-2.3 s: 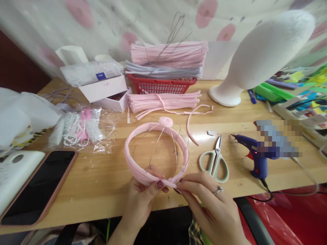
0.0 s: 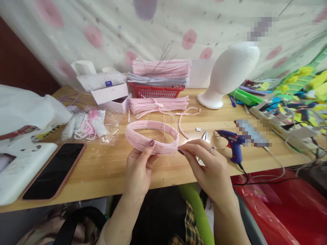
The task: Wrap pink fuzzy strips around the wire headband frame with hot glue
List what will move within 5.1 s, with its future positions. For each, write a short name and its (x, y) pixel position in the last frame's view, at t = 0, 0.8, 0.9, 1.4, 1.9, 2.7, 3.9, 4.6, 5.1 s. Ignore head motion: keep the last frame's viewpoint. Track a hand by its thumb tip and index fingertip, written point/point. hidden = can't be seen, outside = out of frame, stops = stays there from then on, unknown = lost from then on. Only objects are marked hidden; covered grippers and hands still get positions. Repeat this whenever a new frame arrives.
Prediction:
pink fuzzy wire headband frame: (152, 137) (154, 136) (154, 136) (155, 139) (159, 139) (161, 142) (172, 145) (175, 145) (176, 144)
left hand: (157, 141)/(150, 139) (155, 140)/(153, 138) (156, 140)/(154, 136) (156, 141)/(153, 140) (168, 147)/(168, 147) (183, 161)/(182, 164) (166, 158)/(161, 138) (174, 160)/(167, 147) (172, 160)/(163, 143)
right hand: (186, 149)/(179, 150) (184, 145)/(176, 146) (185, 144)/(178, 146) (185, 146)/(179, 145) (188, 141)/(189, 132) (188, 157)/(177, 156) (201, 153)/(194, 150) (185, 163)/(190, 148) (187, 162)/(195, 146)

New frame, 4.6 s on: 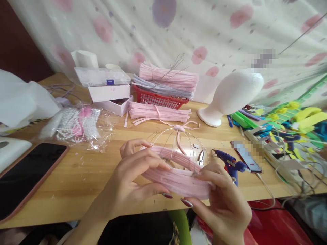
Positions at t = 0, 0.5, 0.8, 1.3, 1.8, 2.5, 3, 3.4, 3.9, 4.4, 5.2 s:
pink fuzzy wire headband frame: (177, 170) (178, 168) (176, 170) (165, 183) (159, 178) (158, 174) (158, 173) (157, 169) (157, 170) (153, 170) (157, 165)
left hand: (176, 192)/(168, 172) (172, 188)/(164, 166) (137, 161)/(128, 160) (152, 179)/(146, 182) (155, 178)/(145, 179) (156, 177)/(152, 178) (155, 180)/(149, 187) (157, 185)/(154, 175) (160, 189)/(157, 185) (151, 183)/(148, 178) (163, 185)/(160, 176)
right hand: (186, 193)/(194, 177) (187, 192)/(200, 176) (191, 196)/(205, 183) (176, 210)/(188, 205) (173, 209)/(178, 196) (170, 205)/(175, 197) (182, 200)/(182, 191) (182, 191)/(174, 193) (183, 192)/(171, 194) (181, 195)/(162, 191) (177, 194)/(169, 187)

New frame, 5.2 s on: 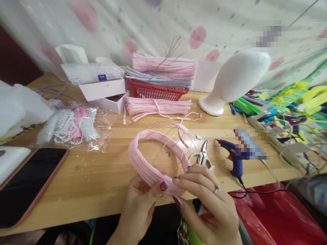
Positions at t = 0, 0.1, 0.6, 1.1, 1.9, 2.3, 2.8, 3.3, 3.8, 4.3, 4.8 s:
left hand: (167, 182)/(164, 172) (167, 182)/(164, 173) (176, 186)/(169, 176) (175, 185)/(166, 182) (176, 187)/(167, 179) (175, 187)/(171, 173) (167, 172)/(170, 163) (176, 172)/(174, 167) (152, 161)/(149, 158) (168, 175)/(166, 167) (154, 164)/(153, 163)
right hand: (182, 189)/(174, 184) (180, 188)/(175, 185) (183, 185)/(177, 186) (182, 185)/(174, 188) (186, 186)/(175, 185) (181, 191)/(177, 175) (184, 183)/(179, 174) (185, 183)/(179, 178) (191, 183)/(185, 175) (187, 184)/(175, 178) (187, 184)/(177, 179)

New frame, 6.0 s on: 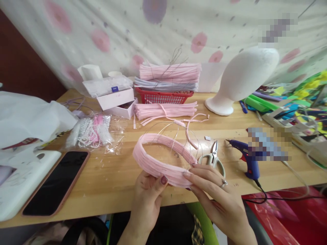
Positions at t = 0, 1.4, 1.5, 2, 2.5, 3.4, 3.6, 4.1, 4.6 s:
pink fuzzy wire headband frame: (166, 159) (165, 159) (165, 158) (164, 159) (161, 157) (152, 160) (150, 162) (153, 156) (154, 157)
left hand: (168, 172)/(165, 165) (175, 179)/(163, 162) (172, 177)/(162, 159) (174, 180)/(164, 165) (162, 171)/(157, 165) (138, 169)/(140, 162) (132, 166)/(131, 167) (156, 176)/(156, 168) (159, 173)/(157, 171)
right hand: (196, 182)/(182, 175) (188, 185)/(182, 171) (186, 184)/(184, 168) (186, 183)/(182, 167) (187, 180)/(190, 162) (183, 175)/(181, 171) (174, 183)/(165, 183) (172, 175)/(167, 177) (176, 179)/(172, 182)

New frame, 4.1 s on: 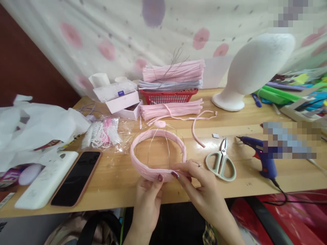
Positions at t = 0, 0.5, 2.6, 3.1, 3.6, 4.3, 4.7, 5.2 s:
pink fuzzy wire headband frame: (158, 154) (159, 155) (166, 153) (170, 151) (173, 153) stops
blue hot glue gun: (263, 152) (263, 152) (262, 146) (267, 191) (249, 205) (251, 207) (250, 207) (251, 199)
left hand: (162, 173)/(162, 166) (164, 171)/(163, 169) (170, 163)/(164, 163) (176, 162)/(167, 163) (182, 164)/(172, 162) (188, 164)/(178, 162) (184, 164)/(177, 164) (184, 163)/(175, 162)
right hand: (177, 172)/(172, 174) (181, 176)/(178, 179) (250, 146)/(253, 150) (259, 211)/(230, 190) (235, 222)/(225, 207) (234, 223)/(227, 211) (232, 219)/(228, 210) (236, 207)/(221, 193)

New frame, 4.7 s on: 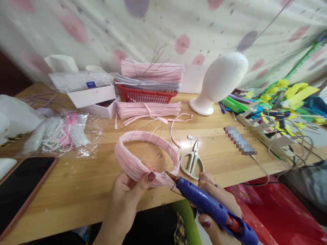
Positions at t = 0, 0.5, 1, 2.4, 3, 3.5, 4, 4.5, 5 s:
pink fuzzy wire headband frame: (148, 158) (146, 157) (143, 158) (139, 158) (139, 159) (138, 158) stops
blue hot glue gun: (213, 208) (214, 202) hidden (210, 192) (209, 191) (225, 152) (224, 148) stops
left hand: (157, 169)/(151, 168) (157, 168)/(149, 167) (148, 168)/(138, 166) (138, 169)/(133, 166) (138, 170)/(131, 168) (135, 169)/(128, 169) (138, 167)/(129, 164) (130, 165)/(125, 163) (125, 166)/(121, 162)
right hand: (198, 221)/(195, 209) (201, 208)/(191, 193) unknown

